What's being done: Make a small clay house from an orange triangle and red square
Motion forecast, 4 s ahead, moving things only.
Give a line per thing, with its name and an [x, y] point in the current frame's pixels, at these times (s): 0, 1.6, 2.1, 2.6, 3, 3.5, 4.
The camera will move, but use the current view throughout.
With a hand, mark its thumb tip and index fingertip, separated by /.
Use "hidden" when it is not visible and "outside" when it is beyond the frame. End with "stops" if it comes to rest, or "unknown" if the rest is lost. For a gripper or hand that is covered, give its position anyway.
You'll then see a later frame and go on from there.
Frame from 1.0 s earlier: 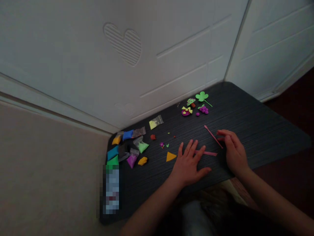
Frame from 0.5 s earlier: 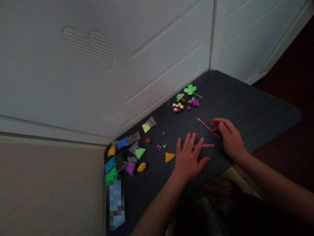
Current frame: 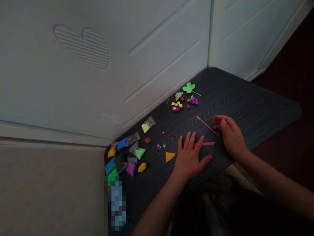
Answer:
left hand: [211, 157]/[203, 137] [183, 152]/[182, 132] [209, 153]/[202, 135] [168, 154]/[170, 148] [183, 173]/[180, 167] [178, 171]/[178, 161] [181, 172]/[181, 160]

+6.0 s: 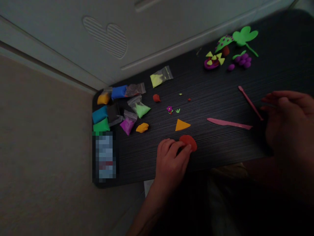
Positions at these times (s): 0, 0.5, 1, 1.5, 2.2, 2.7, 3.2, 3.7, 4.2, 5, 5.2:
flat red clay piece: [188, 143] [188, 144] [195, 147] [194, 148] [194, 147] [194, 147] [194, 146] [193, 144] [193, 143] [194, 149] [194, 149]
pink plastic clay knife: [229, 123] [229, 123] [226, 126] [203, 140] [204, 138] [201, 138] [200, 138] [197, 139] [214, 135] [226, 123] [230, 121]
small red clay scrap: hidden hidden hidden hidden hidden hidden hidden hidden [197, 137] [202, 135] [190, 135]
left hand: [187, 152]/[191, 146] [184, 144]/[184, 137] [191, 145]/[192, 139] [188, 145]/[190, 139] [186, 144]/[187, 140] [186, 145]/[187, 141] [195, 162]/[199, 148] [204, 165]/[203, 148] [204, 165]/[204, 148] [199, 145]/[200, 137] [204, 137]/[205, 135]
right hand: [276, 102]/[278, 94] [232, 126]/[231, 114] [224, 130]/[225, 127] [204, 144]/[202, 140] [208, 143]/[204, 139] [208, 144]/[202, 140] [207, 144]/[201, 140] [203, 145]/[198, 141] [221, 142]/[214, 137] [229, 130]/[225, 125] [232, 127]/[229, 121]

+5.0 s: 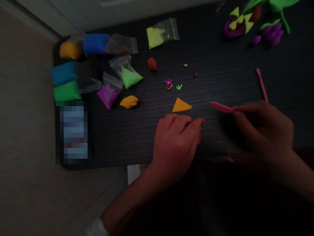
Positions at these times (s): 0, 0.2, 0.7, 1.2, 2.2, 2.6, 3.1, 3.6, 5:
flat red clay piece: [199, 136] [199, 136] [199, 136] [199, 136] [194, 129] [193, 130] stops
pink plastic clay knife: [233, 111] [239, 108] [241, 107] [240, 106] [243, 103] [210, 125] [205, 132] [204, 132] [200, 129]
small red clay scrap: [203, 121] [189, 119] [157, 114] stops
left hand: [199, 131]/[202, 122] [206, 123]/[206, 121] [156, 116]/[157, 113] [159, 126]/[160, 111] [188, 130]/[185, 126] [184, 137]/[186, 127] [186, 143]/[192, 132] stops
right hand: [235, 118]/[233, 112] [239, 115]/[239, 108] [242, 114]/[241, 107] [241, 113]/[240, 106] [244, 110]/[241, 101] [215, 135]/[210, 127] [208, 141]/[204, 135] [206, 142]/[204, 136] [203, 139]/[200, 133]

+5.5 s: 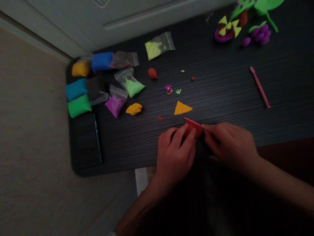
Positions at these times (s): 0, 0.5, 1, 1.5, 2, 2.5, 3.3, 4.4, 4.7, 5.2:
pink plastic clay knife: [203, 127] [206, 128] [205, 126] [208, 130] [207, 130] [206, 131] [206, 131] [231, 142] [234, 144] [234, 144]
left hand: [191, 143]/[194, 130] [111, 138]/[98, 124] [88, 128]/[81, 112] [181, 132]/[186, 123] [187, 131]/[194, 121] [186, 135]/[193, 123] [186, 141]/[195, 130] [210, 140]/[214, 128] [218, 139]/[224, 139] [154, 121]/[159, 115]
right hand: [206, 134]/[203, 129] [208, 139]/[206, 131] [212, 136]/[207, 128] [213, 140]/[209, 132] [213, 139]/[209, 133] [211, 139]/[208, 134] [212, 139]/[210, 137] [237, 152]/[234, 147] [239, 154]/[235, 147] [240, 152]/[239, 148]

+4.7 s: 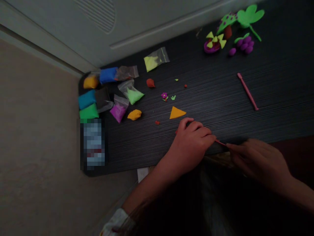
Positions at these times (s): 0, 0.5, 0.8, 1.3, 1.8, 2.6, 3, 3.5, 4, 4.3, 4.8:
pink plastic clay knife: [227, 146] [226, 145] [226, 145] [226, 144] [225, 144] [226, 144] [221, 137] [198, 133] [197, 134] [201, 131] [208, 130]
small red clay scrap: hidden [153, 121] [160, 122] [157, 123] hidden hidden [156, 125] stops
left hand: [209, 140]/[216, 140] [151, 126]/[155, 119] [158, 127]/[161, 121] [157, 127]/[157, 121] [165, 125]/[168, 118] [186, 135]/[185, 134] [183, 132]/[182, 129] [180, 137]/[181, 131] [181, 140]/[183, 131] [181, 142]/[183, 131] [189, 150]/[185, 130]
right hand: [232, 154]/[227, 148] [232, 153]/[230, 149] [231, 153]/[228, 148] [230, 151]/[227, 148] [230, 151]/[228, 147] [229, 151]/[228, 146] [224, 145]/[221, 139] [201, 141]/[197, 135] [201, 142]/[198, 137] [205, 140]/[201, 131] [211, 139]/[208, 129]

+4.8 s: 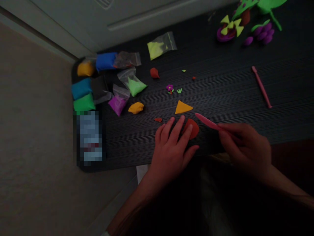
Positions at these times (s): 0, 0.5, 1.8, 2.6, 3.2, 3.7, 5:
pink plastic clay knife: [217, 127] [217, 127] [225, 121] [228, 119] [227, 120] [226, 122] [224, 125]
left hand: [195, 148]/[191, 127] [194, 147]/[190, 125] [191, 144]/[190, 125] [190, 145]/[191, 128] [194, 145]/[192, 126] [196, 147]/[193, 125] [194, 144]/[186, 121]
right hand: [220, 137]/[218, 126] [220, 137]/[219, 126] [226, 126]/[222, 121] [231, 125]/[222, 119] [227, 126]/[223, 120] [227, 129]/[226, 122] [225, 133]/[223, 125]

